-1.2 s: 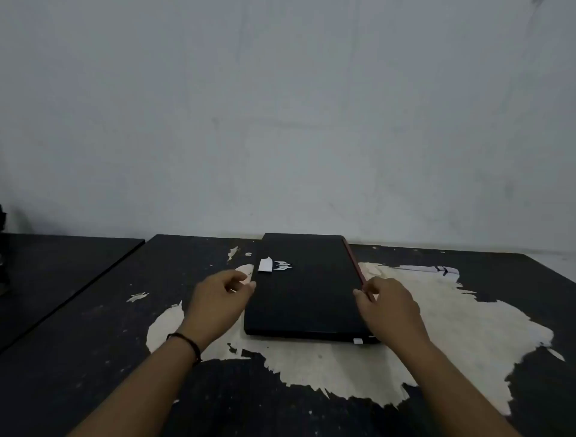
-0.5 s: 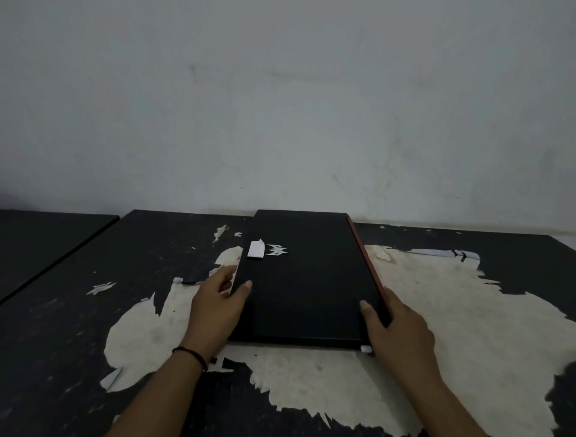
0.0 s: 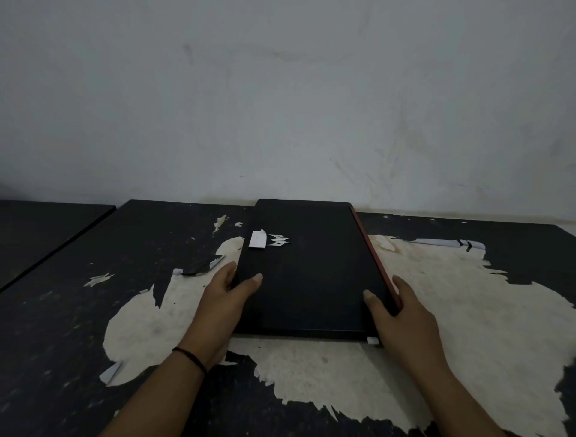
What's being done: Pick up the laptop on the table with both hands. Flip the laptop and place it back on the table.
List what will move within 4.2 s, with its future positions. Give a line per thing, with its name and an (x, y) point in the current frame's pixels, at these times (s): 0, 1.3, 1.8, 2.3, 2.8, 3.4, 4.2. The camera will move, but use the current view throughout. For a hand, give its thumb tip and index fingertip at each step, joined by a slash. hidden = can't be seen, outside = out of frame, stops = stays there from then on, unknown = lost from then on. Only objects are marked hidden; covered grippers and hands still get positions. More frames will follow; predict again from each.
black laptop with red trim: (306, 263) (316, 282) (318, 275) (286, 258) (308, 247) (313, 244) (312, 243)
left hand: (260, 275)/(239, 259) (267, 301)/(283, 297) (280, 297)/(292, 283) (288, 288)/(299, 288) (202, 240)/(201, 234) (225, 251)/(213, 242) (224, 253)/(215, 241)
right hand: (365, 291)/(387, 271) (428, 278)/(423, 272) (414, 274)/(389, 280) (359, 281)/(347, 275) (399, 257)/(389, 258) (401, 245)/(395, 248) (395, 239)/(400, 246)

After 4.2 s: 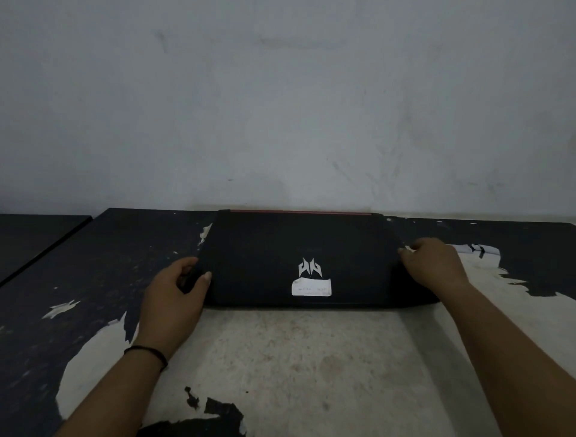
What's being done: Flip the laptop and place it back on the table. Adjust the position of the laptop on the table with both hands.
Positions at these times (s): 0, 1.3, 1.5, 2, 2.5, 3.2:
black laptop with red trim: (308, 256) (305, 265) (304, 278) (311, 338) (326, 393) (323, 402)
left hand: (206, 272)/(197, 257) (229, 262)/(211, 276) (217, 275)/(201, 297) (187, 341)/(163, 354) (183, 410)/(157, 397) (187, 412)/(145, 420)
right hand: (401, 248)/(407, 255) (391, 256)/(422, 291) (398, 269)/(431, 304) (452, 334)/(494, 382) (482, 396)/outside (478, 405)/(511, 436)

